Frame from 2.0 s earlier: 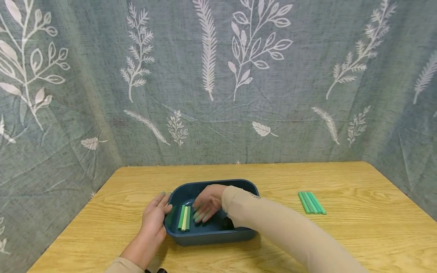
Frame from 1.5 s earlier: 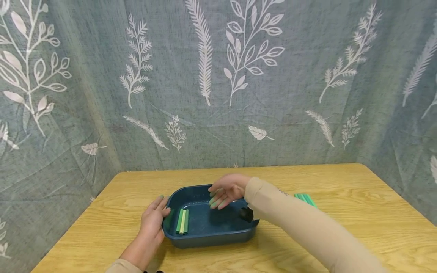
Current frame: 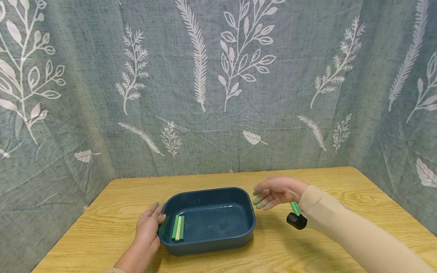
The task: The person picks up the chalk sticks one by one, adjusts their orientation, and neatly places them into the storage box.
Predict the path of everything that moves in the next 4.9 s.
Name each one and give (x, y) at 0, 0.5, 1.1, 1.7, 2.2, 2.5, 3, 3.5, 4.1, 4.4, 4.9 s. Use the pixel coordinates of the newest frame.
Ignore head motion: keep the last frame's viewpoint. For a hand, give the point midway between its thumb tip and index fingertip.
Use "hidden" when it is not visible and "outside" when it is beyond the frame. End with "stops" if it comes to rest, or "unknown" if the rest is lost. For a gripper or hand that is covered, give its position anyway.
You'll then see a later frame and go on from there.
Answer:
green chalk stick: (308, 206) (308, 206) (308, 206) (308, 206) (308, 206) (308, 206) (311, 205) (312, 205) (313, 202) (313, 198) (310, 189)
right hand: (244, 191) (261, 190) (274, 190) (291, 190) (295, 199) (295, 199) (297, 200) (297, 198) (298, 199) (298, 195) (292, 187)

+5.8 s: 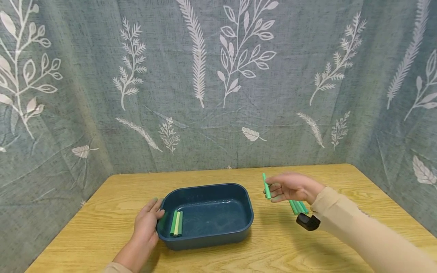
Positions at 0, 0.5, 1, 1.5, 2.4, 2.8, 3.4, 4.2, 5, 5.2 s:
green chalk stick: (266, 186) (242, 186) (228, 186) (212, 195) (195, 217) (187, 222) stops
right hand: (255, 182) (232, 182) (218, 181) (202, 190) (185, 212) (182, 213) (192, 197) (215, 189) (235, 188) (242, 187)

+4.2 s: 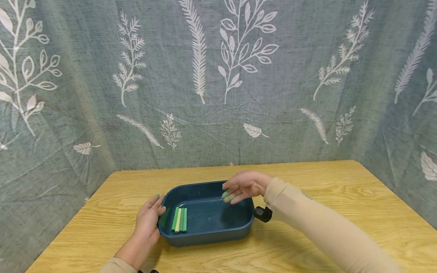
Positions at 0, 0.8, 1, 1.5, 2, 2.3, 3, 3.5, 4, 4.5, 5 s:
right hand: (215, 186) (236, 185) (243, 185) (254, 185) (267, 184) (276, 182) (289, 186) (296, 191) (293, 195) stops

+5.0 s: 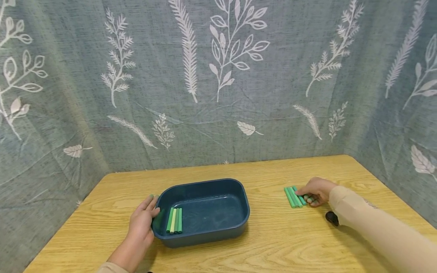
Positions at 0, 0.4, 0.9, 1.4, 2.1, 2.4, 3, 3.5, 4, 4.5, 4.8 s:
teal-green chalk stick: (300, 196) (300, 195) (299, 190) (292, 189) (273, 182) (266, 181) (249, 179) (230, 179) (210, 186) (200, 193) (194, 200)
right hand: (287, 193) (288, 191) (287, 187) (278, 185) (263, 181) (256, 178) (240, 177) (221, 176) (203, 182) (192, 191) (186, 197)

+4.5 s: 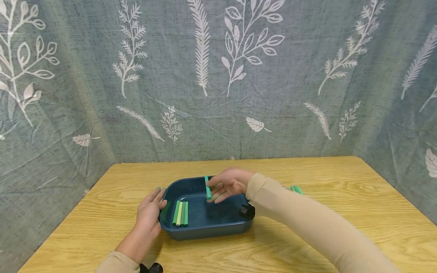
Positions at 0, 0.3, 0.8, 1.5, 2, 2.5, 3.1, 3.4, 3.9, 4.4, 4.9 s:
teal-green chalk stick: (208, 187) (202, 194) (195, 206) (189, 213) stops
right hand: (199, 185) (193, 191) (187, 203) (187, 200) (198, 174) (223, 172) (243, 174) (256, 174) (271, 176) (285, 178) (292, 185)

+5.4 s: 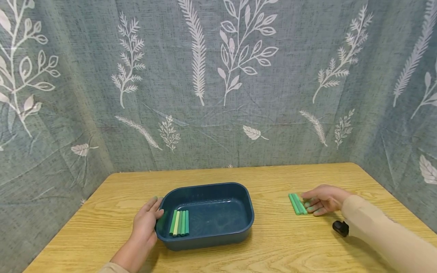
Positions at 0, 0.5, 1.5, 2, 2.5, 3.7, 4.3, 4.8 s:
light green chalk stick: (300, 203) (302, 204) (303, 201) (302, 195) (291, 192) (232, 178) (205, 192) (197, 207)
right hand: (290, 197) (288, 200) (292, 196) (289, 192) (276, 188) (224, 173) (196, 188) (190, 203)

